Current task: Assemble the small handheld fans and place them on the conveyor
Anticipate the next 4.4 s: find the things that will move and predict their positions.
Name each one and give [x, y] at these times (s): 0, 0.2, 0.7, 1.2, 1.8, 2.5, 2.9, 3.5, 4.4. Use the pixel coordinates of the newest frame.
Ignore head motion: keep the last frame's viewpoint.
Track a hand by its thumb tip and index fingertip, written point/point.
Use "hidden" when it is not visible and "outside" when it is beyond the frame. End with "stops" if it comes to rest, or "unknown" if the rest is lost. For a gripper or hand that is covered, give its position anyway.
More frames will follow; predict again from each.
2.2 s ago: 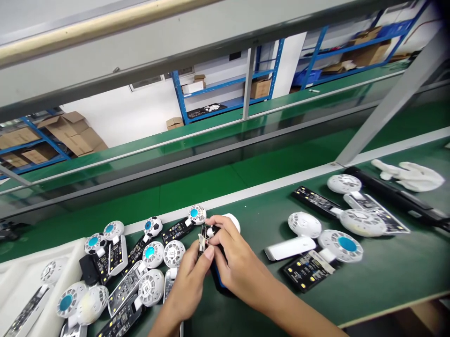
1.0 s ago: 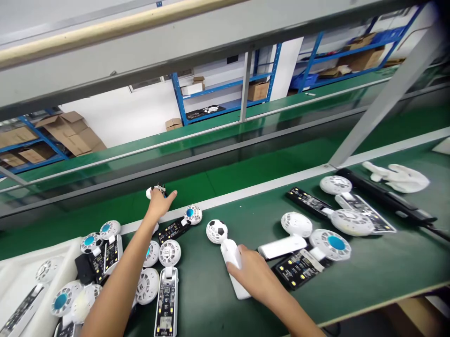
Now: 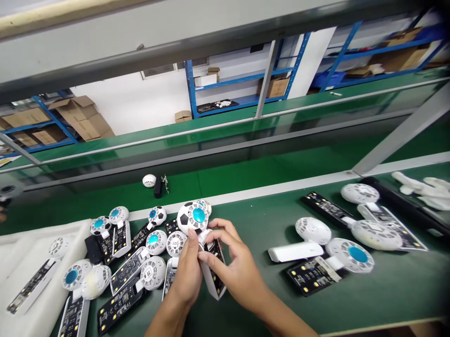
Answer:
soccer-ball fan with white handle: [204, 242] [203, 242] [198, 245] [202, 247] [231, 253] [226, 249] [226, 246] [225, 185] [208, 180]
soccer-ball fan with black handle: [184, 220] [184, 220] [184, 220] [184, 220] [184, 220] [184, 220] [184, 220] [193, 214] [238, 234]
left hand: [195, 226]/[208, 225] [204, 230]/[209, 236] [202, 234]/[204, 235] [202, 237]/[202, 234] [237, 248]/[229, 236] [223, 259]/[219, 236] [223, 254]/[222, 234] [205, 209]/[199, 197] [232, 241]/[237, 234]
right hand: [203, 253]/[205, 247] [203, 252]/[203, 246] [208, 251]/[208, 251] [221, 244]/[218, 238] [226, 228]/[233, 240] [227, 249]/[221, 250] [231, 248]/[224, 252] [229, 176]/[228, 177] [233, 199]/[232, 193]

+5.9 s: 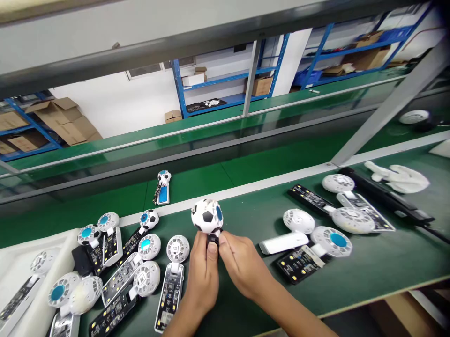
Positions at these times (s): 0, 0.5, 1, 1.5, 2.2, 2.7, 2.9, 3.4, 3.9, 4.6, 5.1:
soccer-ball fan with black handle: [210, 232] [198, 241] [197, 243] [199, 241] [222, 241] [222, 236] [221, 236] [215, 211] [215, 206] [211, 220] [196, 181]
black circuit board: hidden hidden hidden hidden hidden hidden hidden [213, 243] [205, 246] [184, 254] [158, 185]
left hand: [211, 236]/[219, 234] [205, 234]/[212, 248] [212, 238]/[211, 263] [197, 223]/[206, 247] [218, 252]/[211, 228] [215, 247]/[219, 235] [213, 243]/[218, 237] [206, 244]/[187, 227] [221, 245]/[207, 224] [190, 233]/[187, 217] [173, 191]/[165, 184]
right hand: [219, 237]/[219, 258] [213, 245]/[220, 265] [216, 244]/[225, 268] [213, 237]/[218, 246] [218, 235]/[214, 243] [221, 240]/[215, 246] [223, 238]/[220, 247] [214, 199]/[216, 205] [219, 195]/[222, 201] [219, 207]/[222, 214] [197, 192]/[197, 184]

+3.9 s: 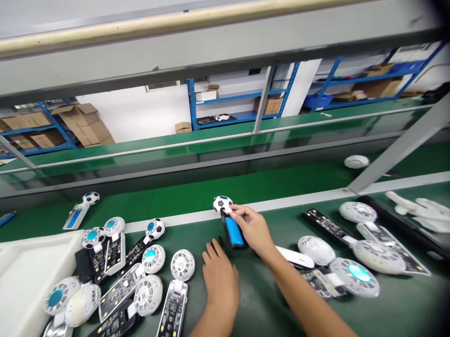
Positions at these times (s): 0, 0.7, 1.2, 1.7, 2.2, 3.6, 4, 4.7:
soccer-ball fan with black handle: [230, 222] [230, 239] [208, 193] [90, 217] stops
black circuit board: [218, 264] [200, 274] [170, 194] [67, 219] stops
all-white handheld fan: [176, 291] [176, 291] [176, 291] [174, 286] [189, 291] [215, 254] [219, 257] [219, 257]
left hand: [229, 265]/[215, 240] [202, 248]/[198, 230] [183, 201]/[175, 193] [179, 301]/[176, 278] [185, 303]/[180, 278] [216, 273]/[218, 256] [206, 260]/[213, 249] [221, 260]/[228, 254]
right hand: [231, 210]/[234, 217] [233, 224]/[234, 231] [207, 203]/[206, 196] [222, 311]/[215, 283] [272, 261]/[268, 242] [217, 253]/[218, 267] [219, 259]/[216, 260] [222, 256]/[217, 248]

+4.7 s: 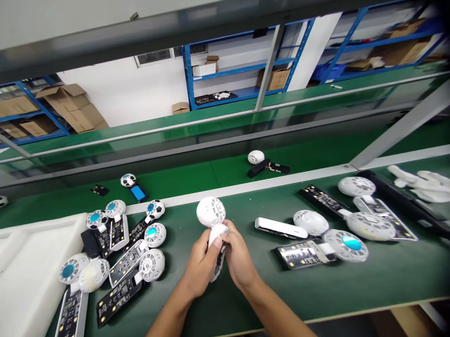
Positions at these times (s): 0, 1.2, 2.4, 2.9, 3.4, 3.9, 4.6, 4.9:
all-white handheld fan: [215, 233] [208, 242] [207, 239] [209, 240] [214, 242] [212, 238] [212, 195] [186, 168]
left hand: [218, 236]/[225, 231] [210, 243]/[213, 268] [205, 220]/[214, 243] [209, 249]/[200, 227] [204, 247]/[202, 229] [201, 245]/[198, 229] [179, 201]/[172, 190] [155, 199]/[152, 193]
right hand: [220, 233]/[215, 225] [220, 258]/[225, 281] [211, 231]/[215, 230] [210, 241]/[202, 239] [208, 243]/[200, 246] [208, 242]/[197, 239] [215, 183]/[214, 184] [223, 172]/[225, 166]

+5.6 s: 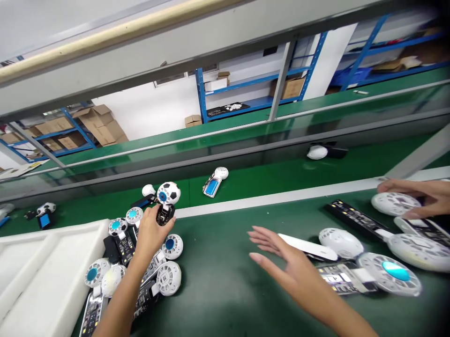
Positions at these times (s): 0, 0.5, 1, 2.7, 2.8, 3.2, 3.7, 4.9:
soccer-ball fan with black handle: [166, 203] [230, 239] [237, 230] [226, 259] [224, 252] [222, 251] [229, 254] [230, 252]
left hand: [173, 216]/[163, 207] [231, 255]/[224, 238] [232, 254]/[227, 233] unknown
right hand: [254, 253]/[251, 230] [237, 219]/[220, 227] [236, 230]/[230, 236] [257, 257]/[259, 283] [256, 253]/[259, 280] [227, 257]/[234, 242] [229, 239]/[226, 241] [232, 257]/[223, 258]

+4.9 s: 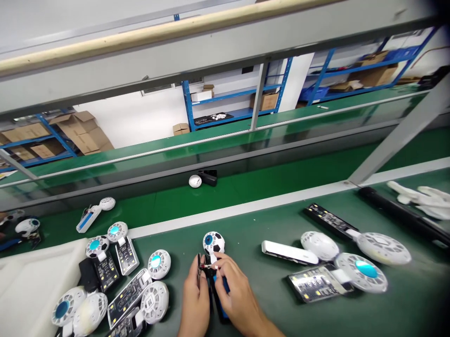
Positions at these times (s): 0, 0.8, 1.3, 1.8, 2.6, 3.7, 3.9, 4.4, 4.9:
soccer-ball fan with black handle: [217, 269] [222, 193] [187, 190] stops
white-headed fan with black handle: [141, 315] [154, 317] [162, 317] [219, 315] [220, 266] [214, 237] [216, 234] [217, 230] [204, 235]
white fan with blue center: [141, 285] [141, 285] [147, 287] [152, 289] stops
right hand: [221, 271]/[212, 273] [224, 196]/[231, 191] [176, 299]/[183, 270] [218, 258]/[215, 255] [223, 260]/[219, 264] [214, 239]/[215, 241] [218, 238]/[219, 239] [223, 241]/[221, 234] [217, 248]/[218, 252]

